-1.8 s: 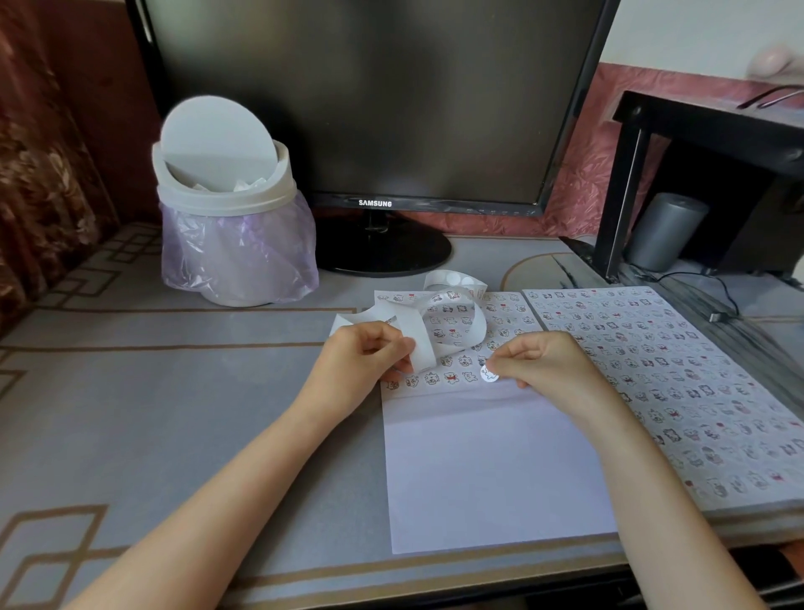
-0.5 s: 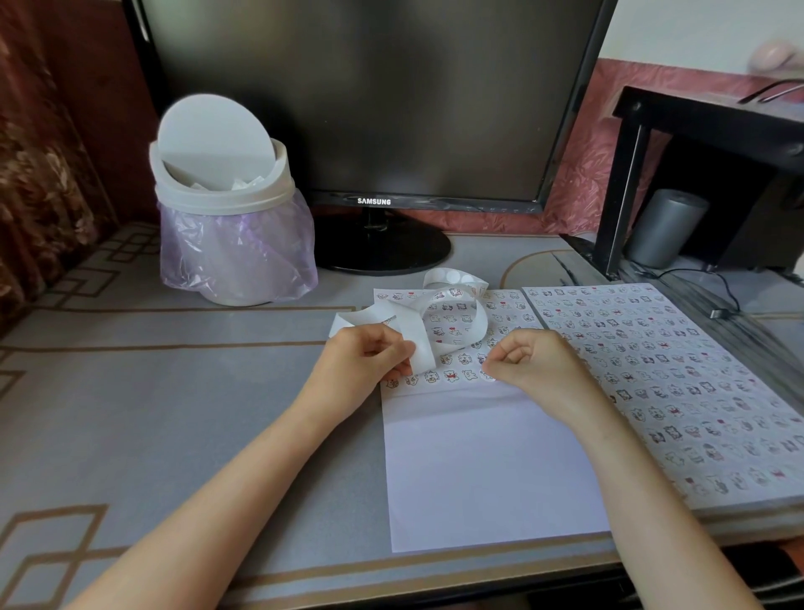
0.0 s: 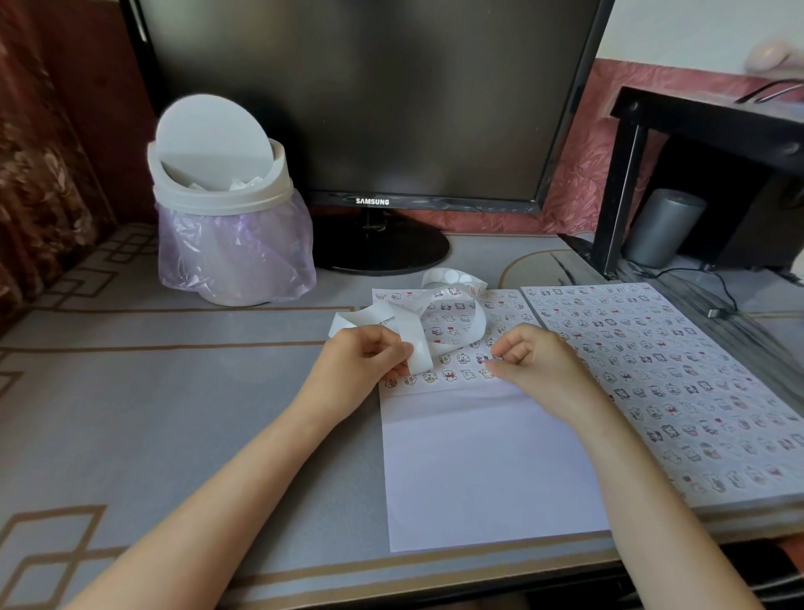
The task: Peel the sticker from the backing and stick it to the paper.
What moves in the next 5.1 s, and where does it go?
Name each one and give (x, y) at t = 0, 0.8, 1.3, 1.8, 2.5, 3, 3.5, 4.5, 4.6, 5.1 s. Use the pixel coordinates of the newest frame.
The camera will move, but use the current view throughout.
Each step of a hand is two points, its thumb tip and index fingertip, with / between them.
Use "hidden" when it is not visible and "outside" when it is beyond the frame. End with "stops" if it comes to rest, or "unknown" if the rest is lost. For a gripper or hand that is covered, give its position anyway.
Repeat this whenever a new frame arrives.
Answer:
round cartoon sticker: hidden hidden hidden hidden (434, 353) (433, 355) (466, 340) (506, 371) stops
left hand: (409, 342)/(408, 362) (410, 343)/(408, 363) (409, 342)/(407, 363) (405, 331)/(405, 350) (424, 338)/(424, 354) (423, 341)/(426, 353) (411, 341)/(413, 356) stops
right hand: (483, 362)/(491, 355) (482, 364)/(492, 357) (487, 366)/(493, 355) (461, 335)/(468, 337) (435, 348)/(434, 341) (433, 349)/(436, 347) (468, 339)/(471, 336) (504, 363)/(505, 362) (503, 365)/(504, 363) (498, 366)/(504, 364)

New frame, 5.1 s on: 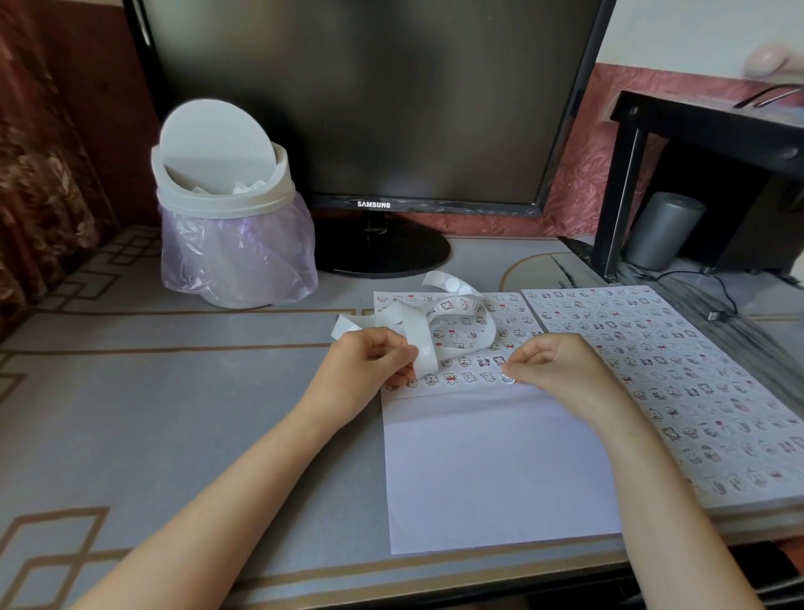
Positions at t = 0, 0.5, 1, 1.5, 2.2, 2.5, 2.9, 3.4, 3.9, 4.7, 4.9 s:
white sticker backing strip: (421, 335) (421, 335) (421, 335) (421, 334) (422, 327) (423, 326) (421, 318) (417, 316) (421, 326) (422, 334) (423, 334)
round cartoon sticker: hidden hidden hidden hidden (431, 355) (430, 356) (437, 354) (438, 356) (435, 360) (526, 374) (526, 374)
left hand: (413, 347)/(413, 363) (413, 348)/(413, 364) (414, 348)/(413, 365) (413, 347)/(413, 365) (410, 323)/(414, 339) (411, 323)/(415, 338) (429, 341)/(432, 356) (426, 342)/(430, 352) (421, 339)/(422, 354) (418, 346)/(416, 364) (417, 345)/(415, 364)
right hand: (499, 369)/(505, 366) (503, 366)/(515, 351) (502, 362)/(517, 354) (509, 367)/(514, 355) (446, 350)/(450, 341) (435, 354)/(440, 345) (442, 349)/(443, 340) (436, 351)/(441, 343) (438, 356)/(442, 355) (519, 366)/(523, 365) (518, 364)/(522, 366)

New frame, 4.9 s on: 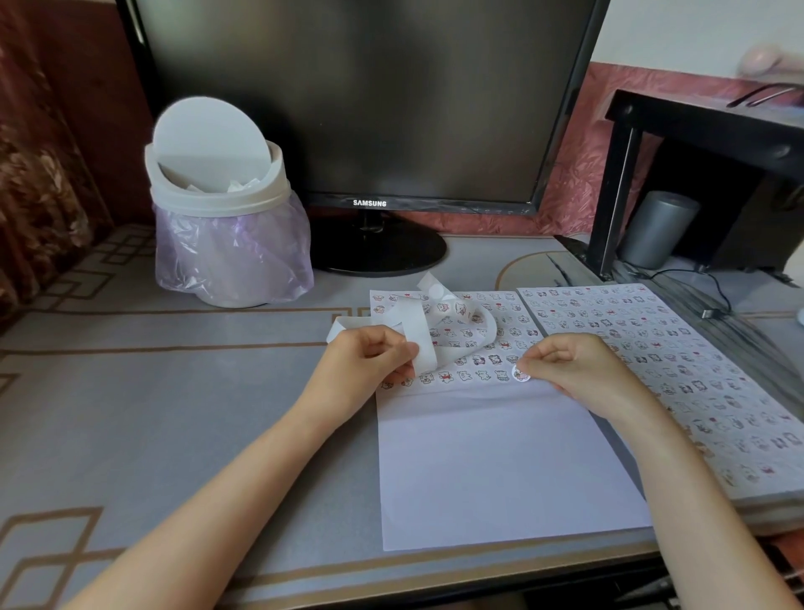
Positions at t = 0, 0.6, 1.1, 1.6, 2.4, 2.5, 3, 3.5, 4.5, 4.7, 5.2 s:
white sticker backing strip: (418, 332) (419, 333) (419, 333) (419, 334) (417, 334) (418, 334) (418, 334) (416, 331) (407, 311) (408, 312) (415, 316)
left hand: (413, 344)/(411, 362) (413, 345)/(410, 362) (413, 344)/(409, 362) (414, 345)/(411, 364) (414, 344)/(411, 365) (414, 344)/(411, 365) (414, 346)/(410, 366) (411, 340)/(409, 358) (406, 317)/(417, 337) (416, 333)/(416, 347) (417, 334)/(420, 348)
right hand: (514, 362)/(517, 364) (514, 364)/(518, 364) (511, 366)/(517, 367) (510, 369)/(518, 369) (508, 361)/(520, 360) (516, 361)/(523, 361) (523, 372)/(526, 361) (525, 355)/(521, 351) (428, 339)/(428, 333) (429, 342)/(428, 338) (426, 347)/(431, 346)

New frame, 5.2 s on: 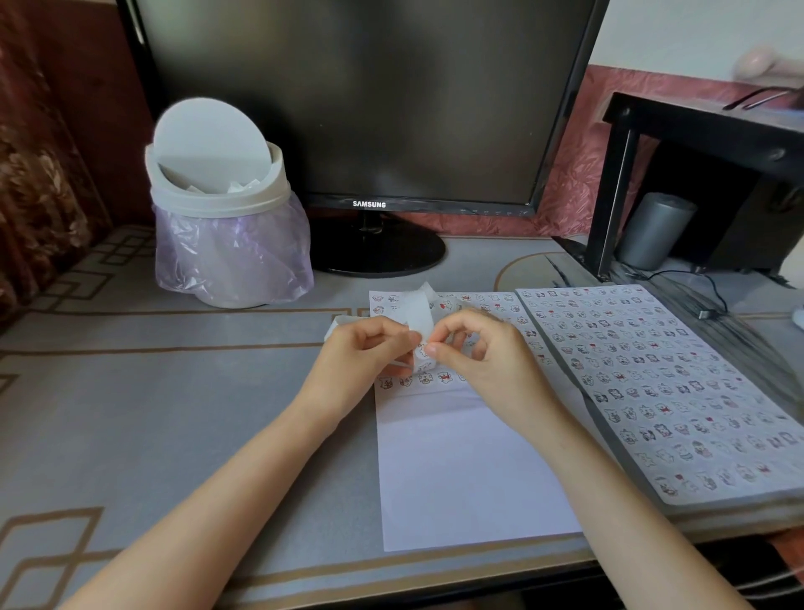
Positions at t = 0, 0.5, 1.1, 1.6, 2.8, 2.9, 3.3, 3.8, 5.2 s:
white sticker backing strip: (415, 317) (419, 327) (420, 332) (419, 331) (419, 332) (419, 333) (419, 333) (418, 333) (410, 316)
round cartoon sticker: (426, 356) (476, 337) (537, 371) (537, 372) (535, 373) (535, 374) (535, 374) (536, 374) hidden
left hand: (417, 334)/(420, 349) (413, 338)/(412, 354) (415, 344)/(412, 363) (414, 344)/(411, 362) (414, 345)/(411, 363) (413, 345)/(410, 363) (413, 346)/(409, 363) (412, 347)/(409, 364) (401, 317)/(409, 334)
right hand: (426, 347)/(431, 347) (476, 334)/(482, 330) (533, 365)/(534, 364) (533, 367)/(535, 366) (525, 370)/(535, 368) (523, 370)/(535, 368) (535, 369)/(540, 361) (531, 361)/(540, 358) (425, 349)/(423, 340)

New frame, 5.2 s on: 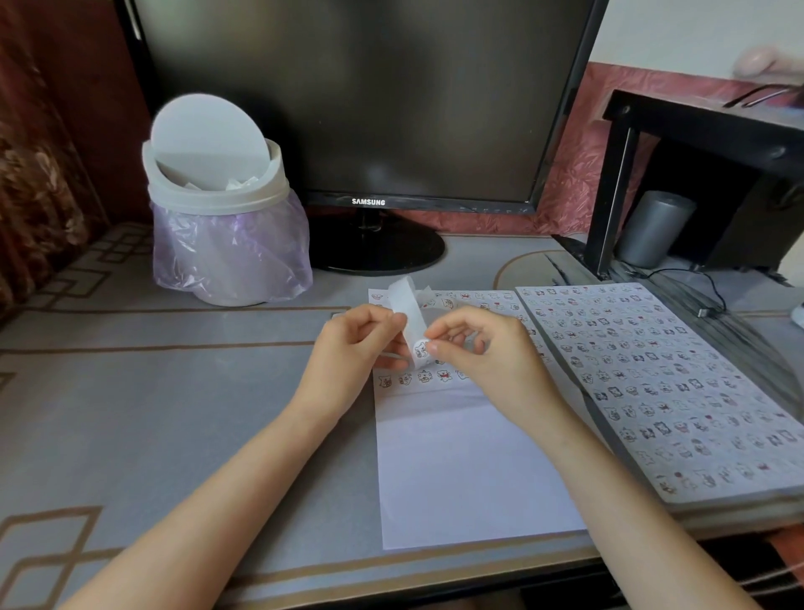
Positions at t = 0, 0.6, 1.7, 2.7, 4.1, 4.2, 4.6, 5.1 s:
white sticker backing strip: (410, 314) (406, 309) (419, 317) (417, 329) stops
round cartoon sticker: (423, 348) (429, 348) (428, 357) (556, 367) stops
left hand: (401, 315)/(408, 333) (417, 332)/(421, 346) (416, 334)/(420, 348) (412, 342)/(412, 359) stops
right hand: (425, 347)/(423, 338) (433, 345)/(429, 340) (425, 352)/(431, 350) (554, 363)/(555, 364) (546, 368)/(556, 356) (547, 367)/(558, 355) (549, 355)/(557, 354) (544, 369)/(553, 358)

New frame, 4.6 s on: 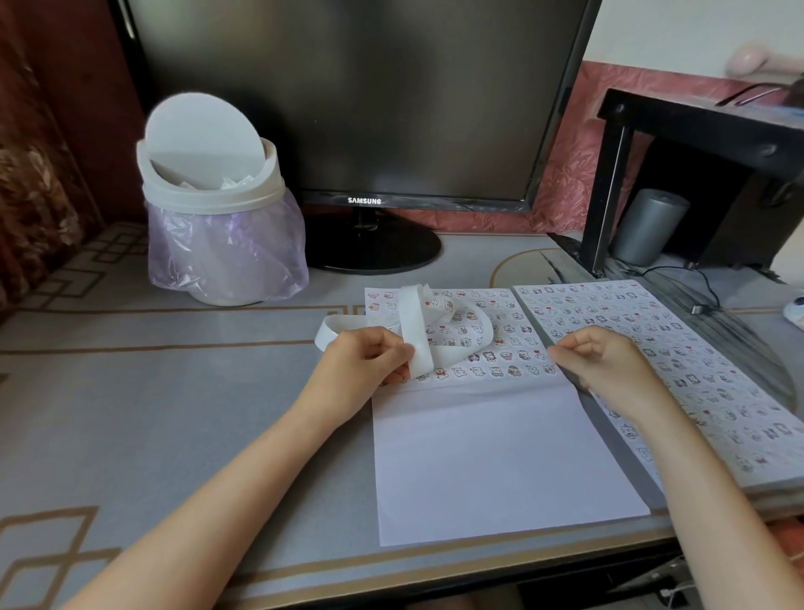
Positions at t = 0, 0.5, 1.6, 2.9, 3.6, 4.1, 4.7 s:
white sticker backing strip: (413, 330) (414, 330) (391, 303) (393, 299) (393, 313) stops
round cartoon sticker: hidden hidden (398, 333) (405, 333) (383, 383) (385, 395) (385, 394)
left hand: (411, 343)/(410, 363) (409, 344)/(410, 362) (374, 298)/(388, 313) (401, 319)/(408, 336) (388, 324)/(392, 346) stops
right hand: (545, 353)/(553, 351) (540, 366)/(549, 355) (405, 330)/(405, 318) (408, 330)/(410, 329) (380, 379)/(386, 376) (381, 389)/(383, 390) (384, 386)/(385, 387)

